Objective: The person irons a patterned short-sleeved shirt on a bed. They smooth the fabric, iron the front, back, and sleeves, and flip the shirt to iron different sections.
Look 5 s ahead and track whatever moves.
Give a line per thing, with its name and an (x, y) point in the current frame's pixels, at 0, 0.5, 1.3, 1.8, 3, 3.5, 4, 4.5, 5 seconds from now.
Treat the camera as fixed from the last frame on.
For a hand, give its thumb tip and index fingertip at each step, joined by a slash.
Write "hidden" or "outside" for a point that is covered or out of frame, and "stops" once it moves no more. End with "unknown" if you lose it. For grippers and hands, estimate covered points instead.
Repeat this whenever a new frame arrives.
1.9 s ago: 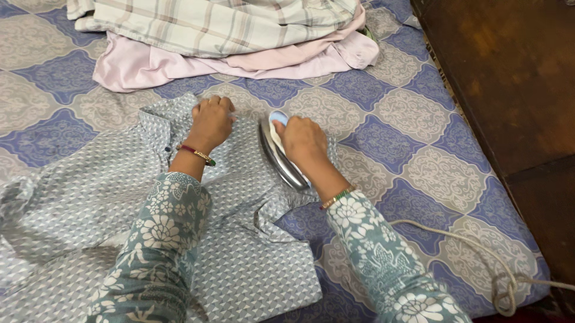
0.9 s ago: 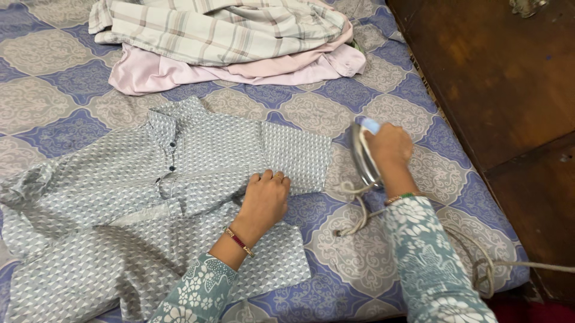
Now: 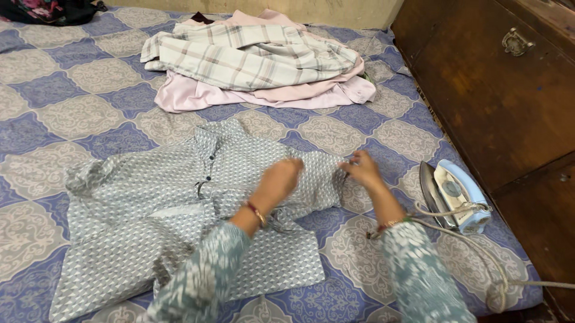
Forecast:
grey patterned short-sleeved shirt: (196, 211) (204, 197) (292, 142) (293, 149) (285, 152) (300, 137) (228, 123) (227, 122) (252, 20)
blue and white corded iron: (452, 196) (452, 196) (452, 196) (443, 196) (387, 209) (460, 198) stops
left hand: (292, 176)/(296, 170) (266, 126)/(269, 116) (280, 185)/(289, 183) (285, 198)/(286, 190) (228, 142)/(219, 151) (233, 108)/(234, 102) outside outside outside
right hand: (341, 164)/(353, 154) (352, 137)/(354, 135) (382, 217)/(374, 209) (437, 175)/(458, 174) (365, 202)/(382, 195) (334, 198)/(359, 147) (302, 110)/(310, 103) (303, 74)/(298, 62) outside

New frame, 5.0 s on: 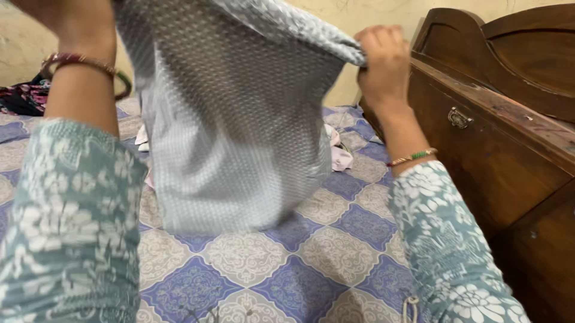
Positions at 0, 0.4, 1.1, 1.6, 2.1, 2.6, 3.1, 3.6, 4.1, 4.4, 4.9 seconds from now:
grey patterned short-sleeved shirt: (238, 112) (230, 203) (235, 228) (235, 226) (236, 227) (234, 229) (236, 230) (234, 229) (232, 232) (232, 231) (233, 241)
left hand: (118, 32)/(116, 19) (105, 261)/(118, 241) (278, 257)/(295, 252) (317, 257)/(315, 250) (313, 252)/(309, 246) (309, 259)/(309, 254) (318, 258)/(318, 255) (316, 250)/(316, 251) (313, 253)/(312, 256) (316, 251)/(317, 249) outside/(281, 314)
right hand: (365, 65)/(358, 48) (349, 240)/(326, 233) (337, 292)/(345, 293) (344, 274)/(352, 282) (351, 264)/(352, 262) (335, 266)/(337, 258) (337, 264)/(341, 254) (339, 298)/(350, 298) outside/(344, 292) (332, 280)/(333, 263) (326, 305)/(337, 266)

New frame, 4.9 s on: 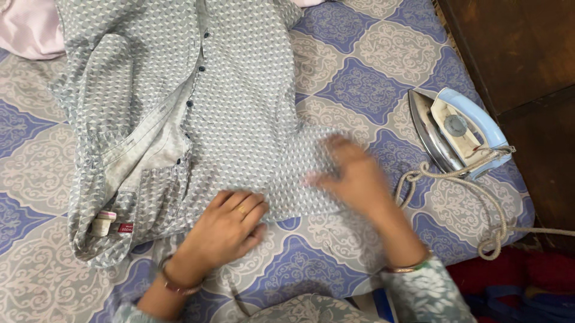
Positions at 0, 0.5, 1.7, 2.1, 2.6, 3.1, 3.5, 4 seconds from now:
grey patterned short-sleeved shirt: (189, 117) (189, 117) (189, 117) (189, 117) (198, 103) (165, 160) (225, 105) (229, 113)
blue and white corded iron: (457, 131) (391, 148) (328, 177) (356, 150) (460, 146) (460, 146) (460, 146) (449, 124)
left hand: (264, 230)/(266, 203) (239, 234)/(247, 219) (216, 232)/(225, 231) (211, 226)/(218, 227) (203, 203)/(205, 193) (15, 132)/outside (327, 53)/(326, 55) (327, 46)/(327, 49)
right hand: (321, 182)/(336, 136) (379, 143)/(402, 130) (306, 166)/(334, 154) (338, 127)/(375, 129) (338, 219)/(336, 183) (304, 287)/(306, 286) (403, 163)/(413, 167) (453, 110)/(471, 108)

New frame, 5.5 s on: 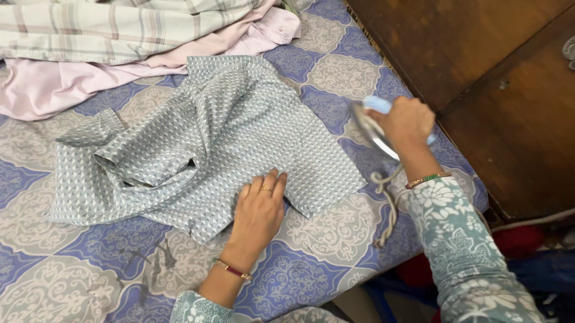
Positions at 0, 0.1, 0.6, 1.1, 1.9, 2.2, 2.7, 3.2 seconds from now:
grey patterned short-sleeved shirt: (211, 153) (211, 153) (192, 138) (188, 149) (205, 152) (197, 138) (203, 56) outside
blue and white corded iron: (386, 128) (425, 118) (398, 113) stops
left hand: (278, 198)/(283, 174) (279, 202)/(283, 177) (221, 160)/(217, 145) (237, 187)/(225, 152) (230, 178)/(235, 160) (218, 168)/(221, 153) (248, 205)/(271, 203) (19, 167)/(91, 111)
right hand: (365, 115)/(397, 114) (386, 110)/(406, 113) (301, 180)/(309, 164) (285, 172)/(289, 161) (264, 66)/(279, 54) (249, 41)/(251, 45) outside unknown

